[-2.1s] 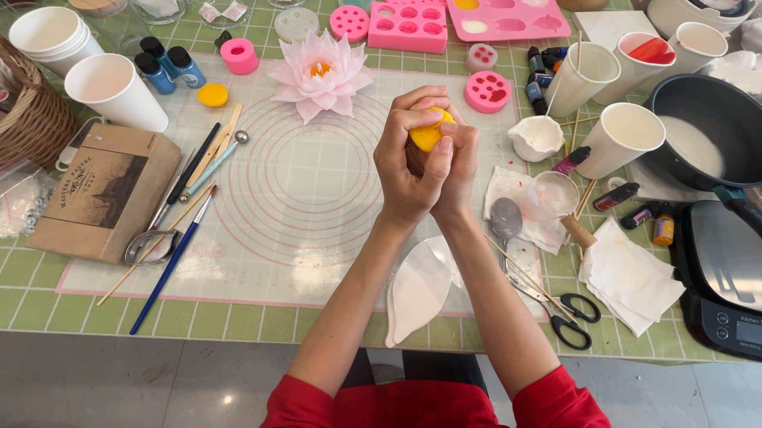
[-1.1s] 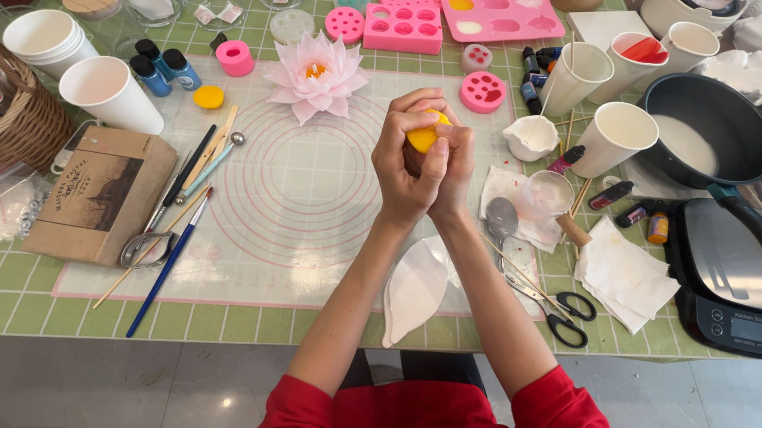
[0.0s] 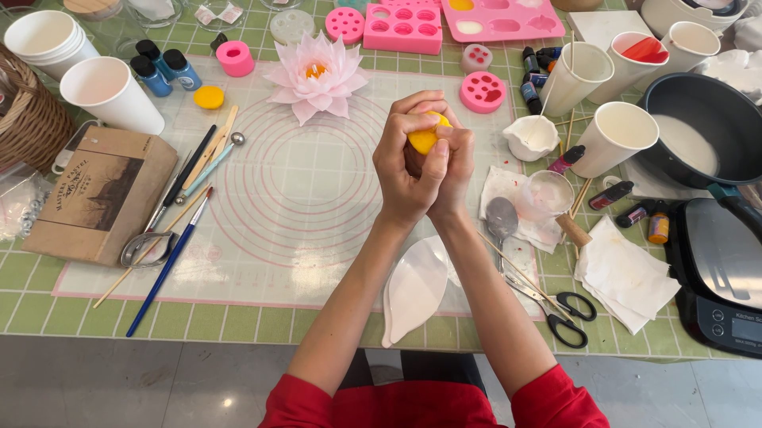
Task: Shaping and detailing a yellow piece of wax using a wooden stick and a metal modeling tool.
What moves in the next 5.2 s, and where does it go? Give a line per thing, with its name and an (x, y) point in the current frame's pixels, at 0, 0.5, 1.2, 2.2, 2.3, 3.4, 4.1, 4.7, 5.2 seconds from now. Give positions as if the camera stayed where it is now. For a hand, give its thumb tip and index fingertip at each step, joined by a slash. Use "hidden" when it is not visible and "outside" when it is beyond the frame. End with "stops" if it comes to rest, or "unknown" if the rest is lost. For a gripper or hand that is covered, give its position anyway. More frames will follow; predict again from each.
yellow wax disc: (427, 133) (427, 134) (426, 137) (426, 141) (425, 141) (402, 124) (372, 148) stops
thin wooden skewer: hidden hidden hidden (435, 132) (434, 132) (417, 145) (393, 174) (390, 179) (388, 183)
left hand: (441, 143)/(432, 121) (441, 145)/(430, 124) (441, 144)/(431, 124) (441, 148)/(429, 128) (441, 149)/(429, 128) (433, 157)/(373, 72) (392, 155)/(385, 150) (383, 155)/(381, 153) (382, 156)/(379, 153)
right hand: (450, 127)/(423, 116) (449, 128)/(423, 118) (450, 129)/(422, 121) (445, 134)/(420, 125) (444, 135)/(420, 126) (443, 94)/(409, 78) (396, 173)/(395, 161) (392, 180)/(382, 176) (392, 183)/(378, 174)

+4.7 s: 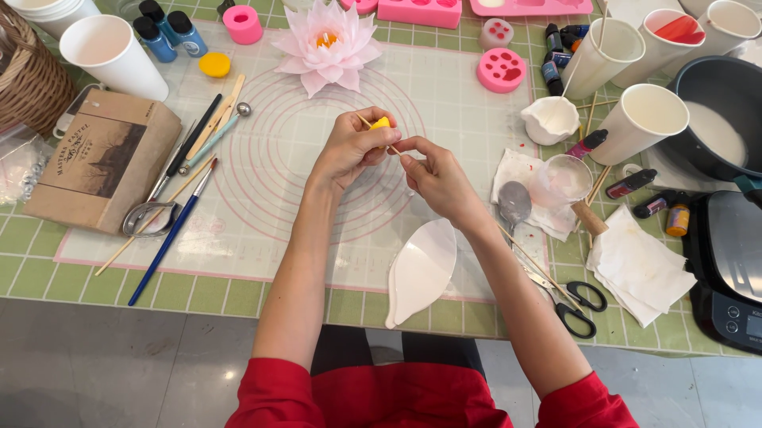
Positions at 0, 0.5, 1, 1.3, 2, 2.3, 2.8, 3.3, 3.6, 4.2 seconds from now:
yellow wax disc: (380, 125) (378, 125) (378, 127) (376, 127) (374, 127) (373, 127) (303, 102) (373, 117) (406, 142) (440, 146)
thin wooden skewer: (402, 157) (400, 161) (402, 164) (406, 166) (415, 171) (420, 173) (432, 185) (436, 168) (442, 181) (442, 181)
left hand: (395, 132)/(392, 130) (394, 133)/(390, 130) (392, 133)/(389, 128) (391, 134)/(388, 129) (388, 134)/(384, 129) (388, 133)/(384, 128) (316, 98)/(315, 102) (345, 77)/(388, 109) (389, 100)/(422, 128) (430, 130)/(423, 112)
right hand: (402, 159)/(392, 154) (403, 161)/(388, 152) (403, 165)/(388, 149) (404, 166)/(387, 147) (405, 169)/(386, 149) (406, 170)/(387, 150) (429, 184)/(411, 166) (424, 166)/(427, 140) (404, 184)/(424, 113) (425, 162)/(443, 123)

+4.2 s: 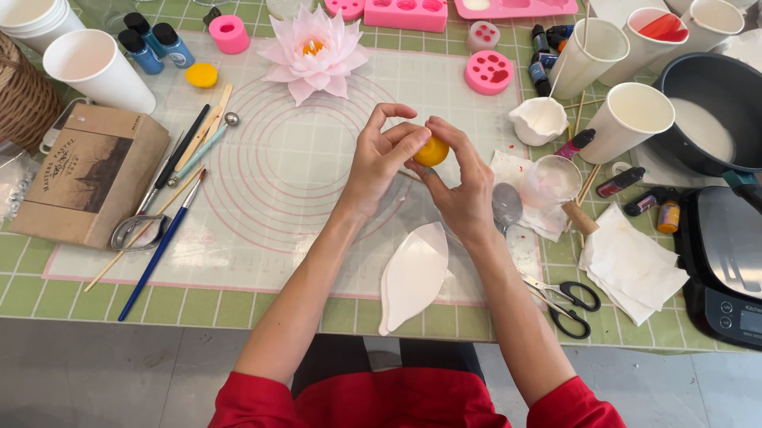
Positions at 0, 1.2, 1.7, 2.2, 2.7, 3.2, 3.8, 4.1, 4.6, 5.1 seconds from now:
yellow wax disc: (430, 149) (448, 140) (444, 140) (469, 127) (457, 133) (449, 139) (444, 140) (456, 138) (445, 145) (443, 147)
left hand: (419, 133)/(412, 116) (411, 162)/(439, 135) (410, 160)/(429, 142) (373, 110)/(371, 123) (432, 143)/(438, 127) (430, 149)/(444, 134) (409, 133)/(407, 135) (389, 117)/(377, 104) (428, 152)/(434, 145) (430, 152)/(429, 146)
right hand: (415, 165)/(431, 126) (432, 152)/(450, 121) (430, 156)/(443, 124) (496, 127)/(460, 111) (492, 130)/(450, 114) (481, 138)/(433, 126) (475, 135)/(433, 125) (492, 131)/(442, 116) (484, 133)/(432, 132) (481, 134)/(430, 133)

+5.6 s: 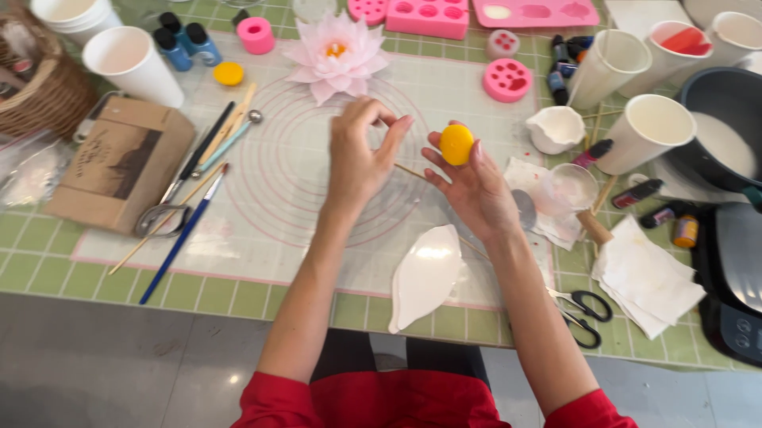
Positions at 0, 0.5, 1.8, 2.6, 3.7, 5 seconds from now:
yellow wax disc: (456, 144) (449, 141) (477, 130) (485, 134) (475, 141) (472, 139)
silver metal needle modeling tool: hidden hidden (336, 130) (398, 111) (403, 123) (402, 123)
left hand: (409, 120)/(391, 124) (187, 175)/(191, 172) (319, 91)/(304, 70) (388, 110)/(411, 123) (399, 117)/(418, 136) (388, 116)/(412, 133)
right hand: (482, 145)/(452, 125) (473, 145)/(442, 127) (510, 128)/(465, 126) (515, 130)/(482, 114) (503, 132)/(467, 119) (499, 136)/(465, 120)

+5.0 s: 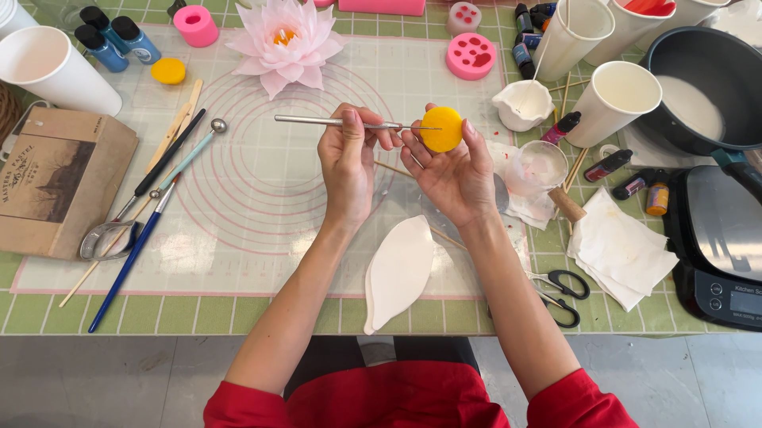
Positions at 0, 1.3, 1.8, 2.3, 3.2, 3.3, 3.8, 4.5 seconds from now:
right hand: (469, 123)/(432, 108) (466, 131)/(439, 103) (467, 129)/(438, 104) (466, 130)/(438, 106) (463, 133)/(435, 108) (462, 135)/(436, 107) (459, 136)/(433, 108) (455, 138)/(429, 110)

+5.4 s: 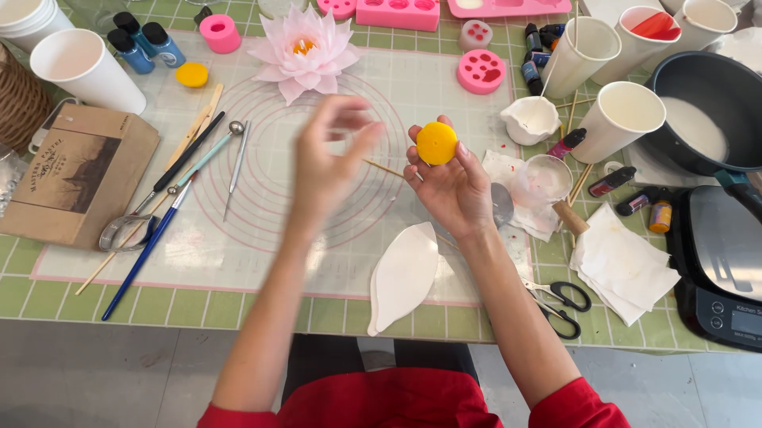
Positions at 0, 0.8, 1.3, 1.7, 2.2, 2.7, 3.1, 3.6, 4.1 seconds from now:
yellow wax disc: (436, 143) (431, 145) (441, 140) (439, 143) (436, 143) (431, 144) (384, 131) (250, 104) (215, 82)
left hand: (379, 128)/(365, 108) (421, 148)/(412, 146) (419, 134)/(418, 121) (380, 125)/(393, 115) (437, 167)/(449, 146) (444, 175)/(420, 100) (393, 154)/(385, 105) (262, 124)/(248, 84) (233, 96)/(212, 68)
right hand: (461, 146)/(442, 117) (449, 151)/(438, 121) (469, 138)/(439, 120) (468, 135)/(435, 123) (466, 134)/(428, 133) (462, 133)/(419, 137) (417, 115)/(383, 125) (420, 157)/(414, 141) (415, 176)/(412, 165)

